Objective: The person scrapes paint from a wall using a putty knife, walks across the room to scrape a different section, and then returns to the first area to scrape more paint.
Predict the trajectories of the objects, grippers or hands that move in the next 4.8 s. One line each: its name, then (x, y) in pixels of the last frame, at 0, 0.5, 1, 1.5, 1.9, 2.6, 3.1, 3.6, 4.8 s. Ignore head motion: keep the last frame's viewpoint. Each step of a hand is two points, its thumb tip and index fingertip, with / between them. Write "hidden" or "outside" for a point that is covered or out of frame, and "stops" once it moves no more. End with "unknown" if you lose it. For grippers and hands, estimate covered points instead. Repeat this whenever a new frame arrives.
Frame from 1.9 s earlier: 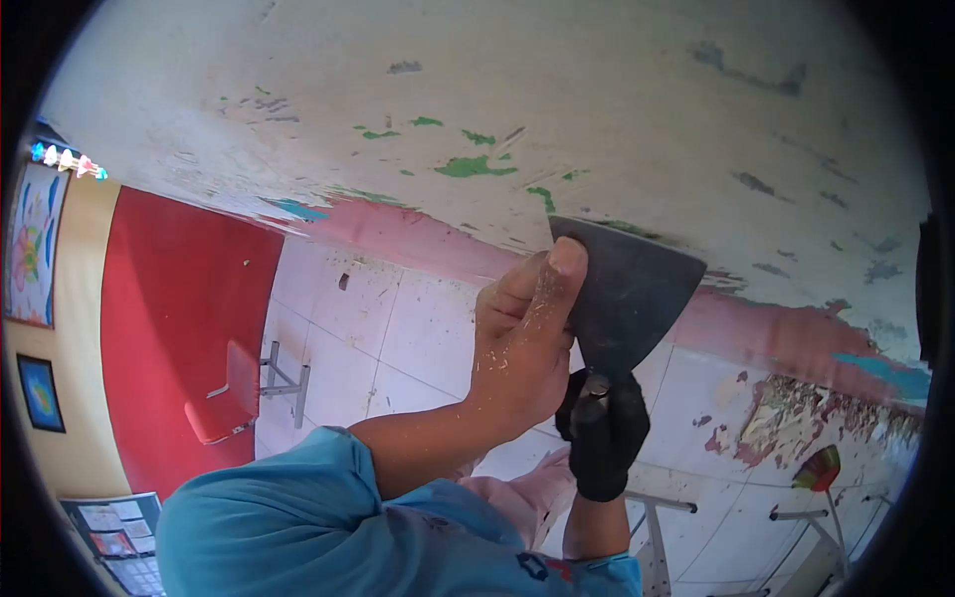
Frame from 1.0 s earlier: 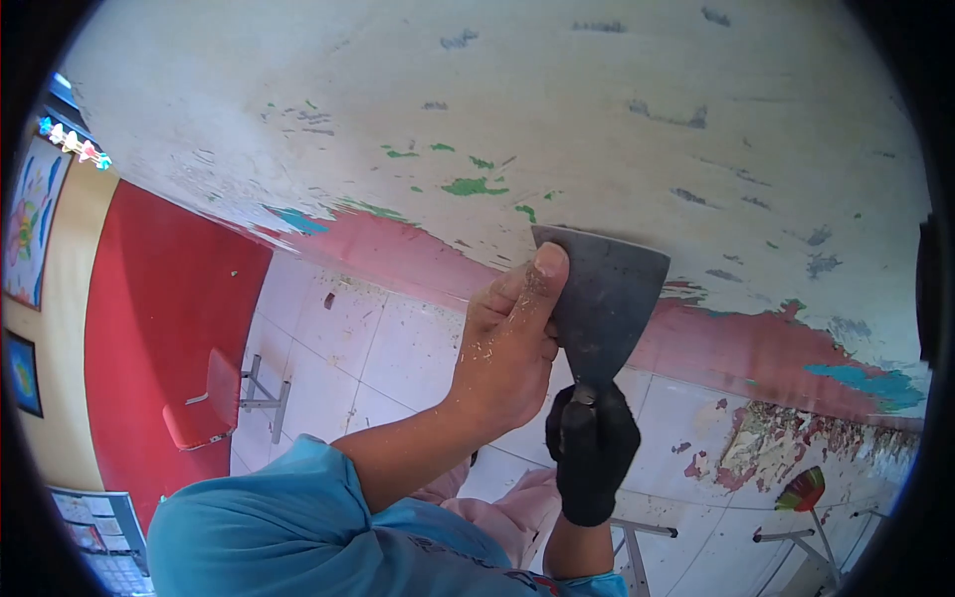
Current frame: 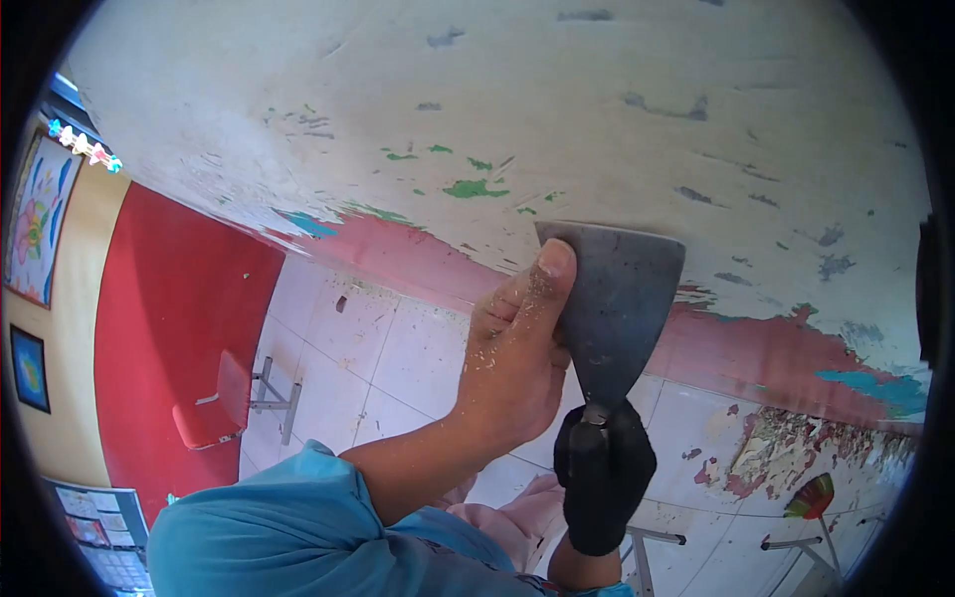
metal putty knife: (610, 331) (606, 333) (596, 329) (632, 340) (626, 337) (623, 328) (590, 315) (607, 318) (599, 325)
left hand: (531, 248)/(591, 247) (529, 241)/(594, 255) (523, 245)/(593, 250) (573, 258)/(627, 270) (534, 242)/(617, 271) (558, 253)/(623, 254) (509, 239)/(586, 263) (515, 245)/(590, 249) (511, 233)/(583, 240)
right hand: (581, 414)/(577, 407) (587, 422)/(582, 411) (583, 427)/(581, 411) (607, 423)/(598, 429) (598, 427)/(590, 425) (610, 432)/(610, 400) (590, 419)/(603, 378) (586, 427)/(596, 400) (583, 416)/(587, 399)

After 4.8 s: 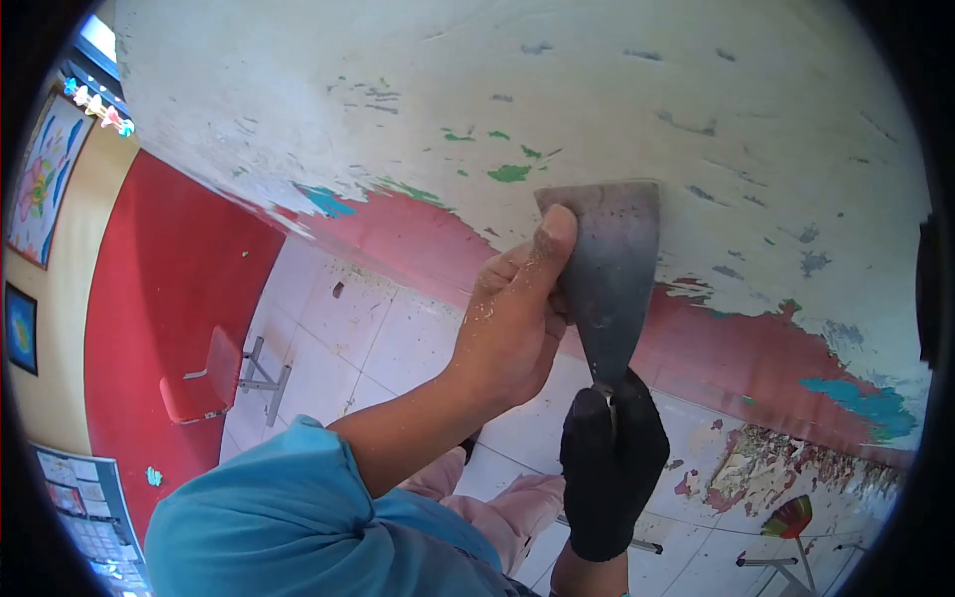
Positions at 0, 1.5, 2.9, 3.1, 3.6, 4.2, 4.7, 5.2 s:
metal putty knife: (610, 303) (570, 284) (513, 253) (517, 214) (510, 254) (496, 293) (522, 282) (536, 256)
left hand: (546, 212)/(602, 227) (506, 208)/(558, 231) (485, 227)/(469, 256) (476, 197)/(462, 232) (494, 230)/(465, 249) (468, 246)/(480, 272) (459, 218)/(506, 237) (470, 218)/(520, 214)
right hand: (590, 389)/(593, 377) (564, 366)/(568, 347) (479, 317)/(463, 296) (471, 304)/(454, 277) (477, 313)/(457, 292) (469, 381)/(504, 342) (532, 405)/(565, 359) (561, 375)/(579, 349)

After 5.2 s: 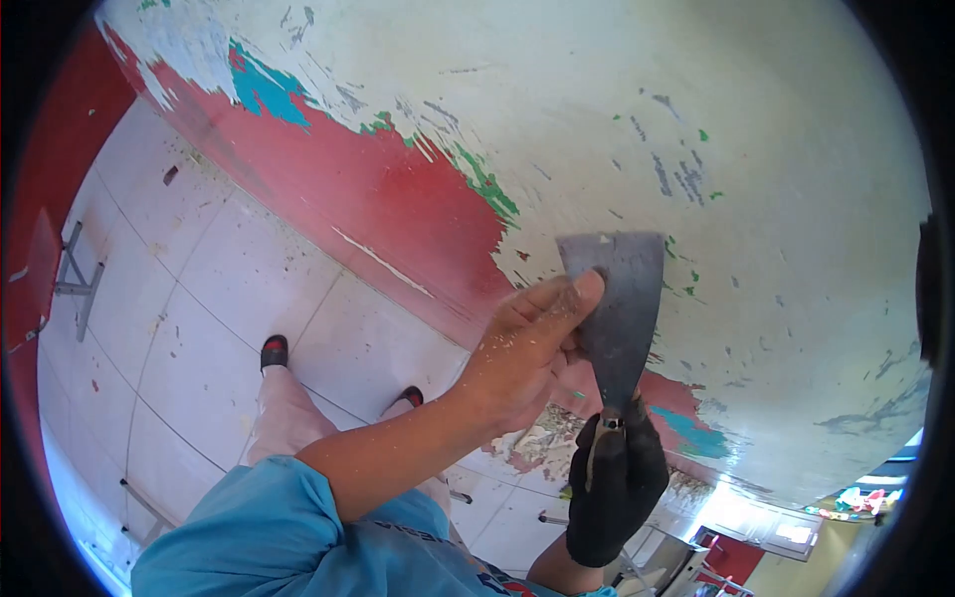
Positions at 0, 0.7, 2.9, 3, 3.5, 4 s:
metal putty knife: (619, 336) (496, 418) (686, 390) (685, 381) (689, 387) (686, 374)
left hand: (582, 278)/(614, 289) (398, 297)/(418, 291) (671, 323)/(693, 346) (670, 319)/(691, 343) (669, 325)/(694, 348) (660, 311)/(691, 337)
right hand: (615, 431)/(607, 403) (512, 498)/(506, 464) (678, 459)/(674, 423) (668, 458)/(674, 419) (680, 456)/(673, 424) (695, 443)/(681, 420)

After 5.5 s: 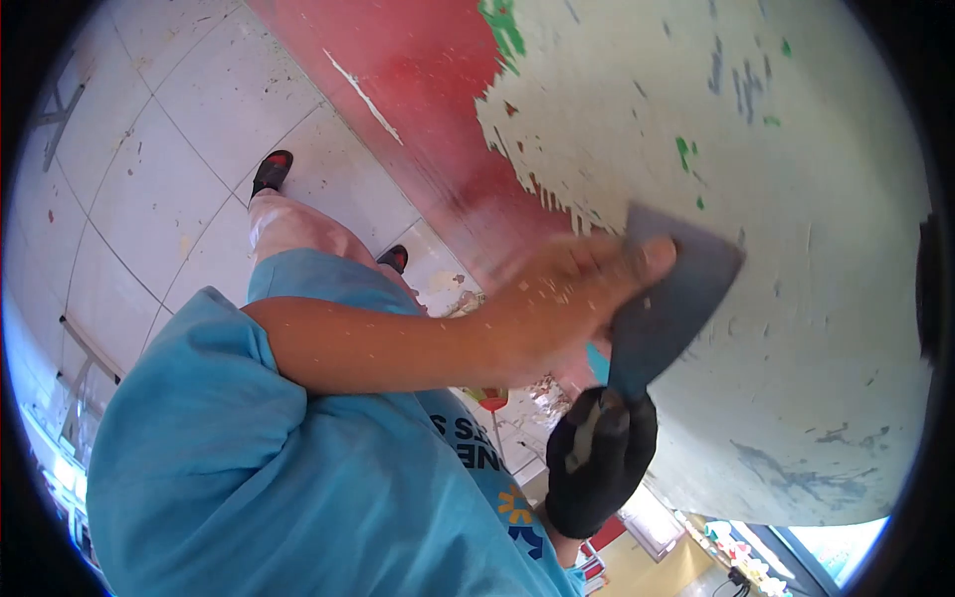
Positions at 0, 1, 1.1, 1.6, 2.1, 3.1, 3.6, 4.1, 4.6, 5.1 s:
metal putty knife: (658, 316) (664, 265) (673, 284) (672, 294) (679, 295) (697, 245) (717, 254) (720, 265) (509, 183) (497, 323)
left hand: (653, 247)/(649, 289) (667, 188)/(672, 223) (661, 190)/(670, 232) (676, 194)/(688, 246) (709, 191)/(720, 239) (711, 155)/(716, 215) (731, 124)/(735, 199) (725, 108)/(714, 190) (472, 9)/(493, 44) (546, 276)/(558, 267)
right hand: (605, 405)/(606, 379) (607, 361)/(607, 344) (613, 373)/(612, 352) (621, 392)/(609, 369) (634, 425)/(607, 359) (642, 393)/(581, 358) (668, 399)/(576, 369) (644, 421)/(633, 356) (514, 327)/(471, 293) (506, 389)/(464, 374)

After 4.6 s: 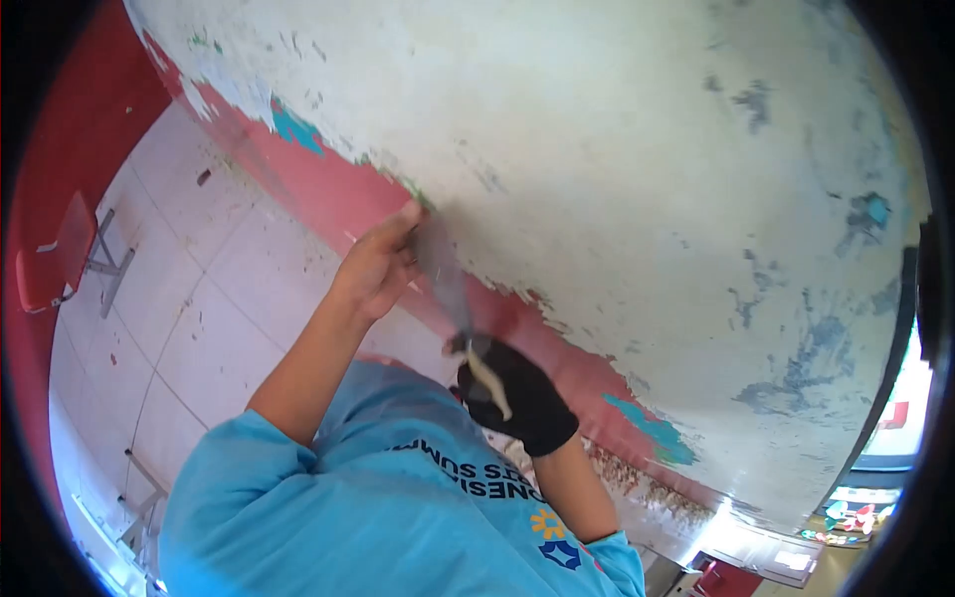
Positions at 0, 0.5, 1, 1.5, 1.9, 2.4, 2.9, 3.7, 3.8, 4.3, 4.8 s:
metal putty knife: (448, 287) (474, 374) (497, 382) (493, 335) (482, 283) (473, 267) (467, 277) (483, 307) (483, 303) (503, 319) (509, 316)
left hand: (400, 200)/(421, 213) (482, 329)/(492, 324) (506, 343)/(505, 337) (443, 273)/(469, 291) (449, 252)/(488, 276) (444, 248)/(478, 268) (445, 246)/(471, 260) (463, 270)/(491, 301) (461, 267)/(496, 298) (481, 282)/(509, 309) (475, 281)/(505, 301)
right hand: (473, 365)/(450, 357) (507, 430)/(476, 427) (516, 431)/(485, 424) (519, 388)/(492, 388) (503, 354)/(494, 346) (487, 370)/(486, 342) (469, 328)/(462, 347) (478, 378)/(482, 364) (479, 372)/(487, 359) (504, 377)/(508, 372) (502, 383)/(509, 371)

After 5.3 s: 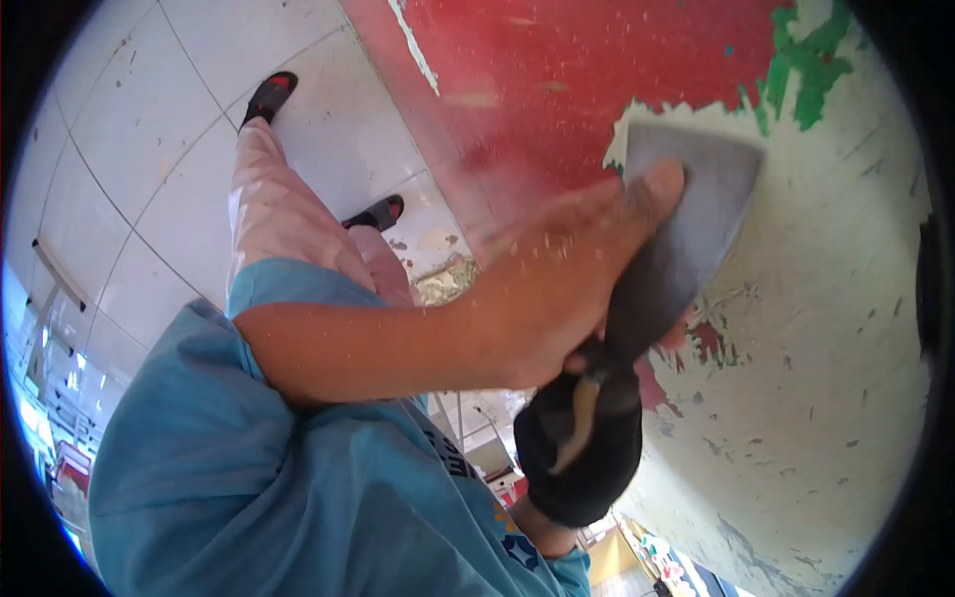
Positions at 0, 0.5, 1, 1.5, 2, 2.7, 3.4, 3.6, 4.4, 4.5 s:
metal putty knife: (661, 266) (626, 308) (649, 335) (692, 279) (744, 309) (751, 365) (714, 298) (597, 396) (635, 452) (653, 455)
left hand: (674, 172)/(682, 251) (628, 219)/(645, 287) (656, 252)/(666, 324) (705, 179)/(699, 278) (750, 173)/(751, 297) (770, 216)/(767, 358) (705, 129)/(718, 217) (543, 45)/(562, 65) (659, 405)/(660, 397) (668, 442)/(665, 417)
right hand: (583, 432)/(571, 404) (599, 397)/(558, 375) (624, 434)/(574, 405) (632, 415)/(601, 372) (716, 457)/(647, 415) (634, 520)/(635, 465) (680, 443)/(608, 413) (604, 506)/(536, 471) (569, 509)/(603, 470) (586, 515)/(622, 479)

